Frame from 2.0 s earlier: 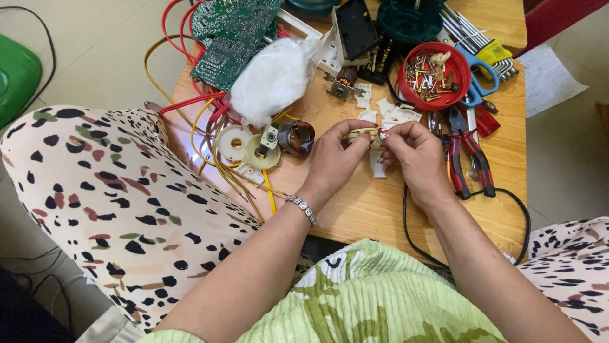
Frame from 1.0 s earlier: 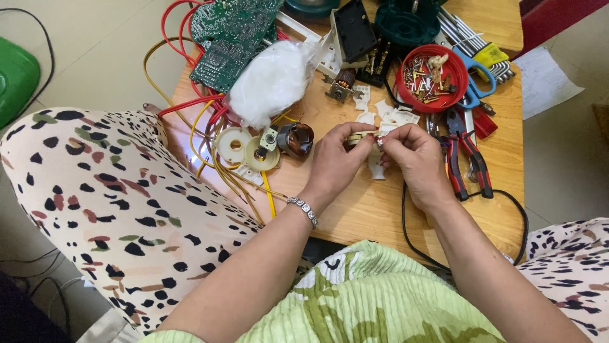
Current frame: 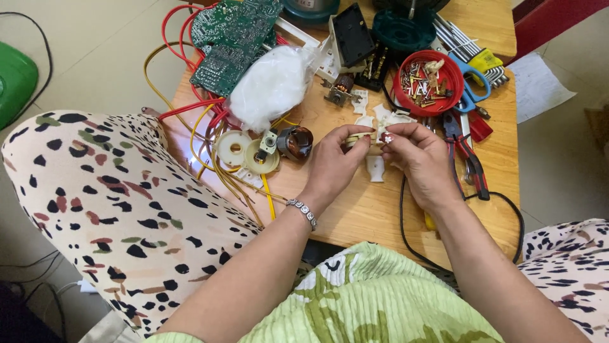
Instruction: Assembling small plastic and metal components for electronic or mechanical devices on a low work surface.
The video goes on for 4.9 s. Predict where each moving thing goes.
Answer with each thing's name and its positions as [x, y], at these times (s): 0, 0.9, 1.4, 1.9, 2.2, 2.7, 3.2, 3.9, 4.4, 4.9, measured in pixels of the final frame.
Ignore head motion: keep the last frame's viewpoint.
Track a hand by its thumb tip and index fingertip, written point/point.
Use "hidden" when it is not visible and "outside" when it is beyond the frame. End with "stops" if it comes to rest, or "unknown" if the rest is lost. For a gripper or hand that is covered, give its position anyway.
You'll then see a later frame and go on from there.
right hand: [388, 139]/[390, 129] [388, 137]/[386, 115] [382, 139]/[384, 131] [385, 135]/[389, 127] [386, 135]/[388, 124] [394, 137]/[395, 127] [387, 139]/[385, 130] [382, 136]/[382, 134] [379, 137]/[382, 135] [384, 137]/[388, 136]

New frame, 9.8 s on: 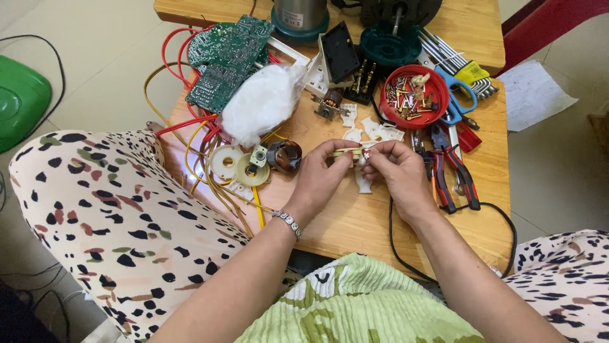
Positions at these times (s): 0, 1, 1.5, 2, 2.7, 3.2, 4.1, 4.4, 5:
cream plastic spool: [346, 153] [347, 149] [340, 143] [343, 143] [347, 144] [346, 147] [336, 141] stops
small white plastic piece: [364, 156] [366, 150] [367, 150] [360, 159] [363, 157] [362, 158] [362, 148] [362, 144] [360, 138]
left hand: [353, 158]/[360, 147] [358, 161]/[356, 133] [340, 146]/[338, 124] [347, 143]/[334, 124] [352, 141]/[350, 133] [337, 132]/[342, 122] [344, 139]/[342, 129] [340, 139]/[340, 128] [343, 143]/[342, 134]
right hand: [367, 155]/[369, 153] [370, 150]/[371, 148] [372, 150]/[372, 148] [363, 161]/[359, 146] [368, 154]/[365, 146] [368, 153]/[365, 148] [369, 151]/[365, 138] [369, 149]/[365, 136] [367, 144]/[364, 130]

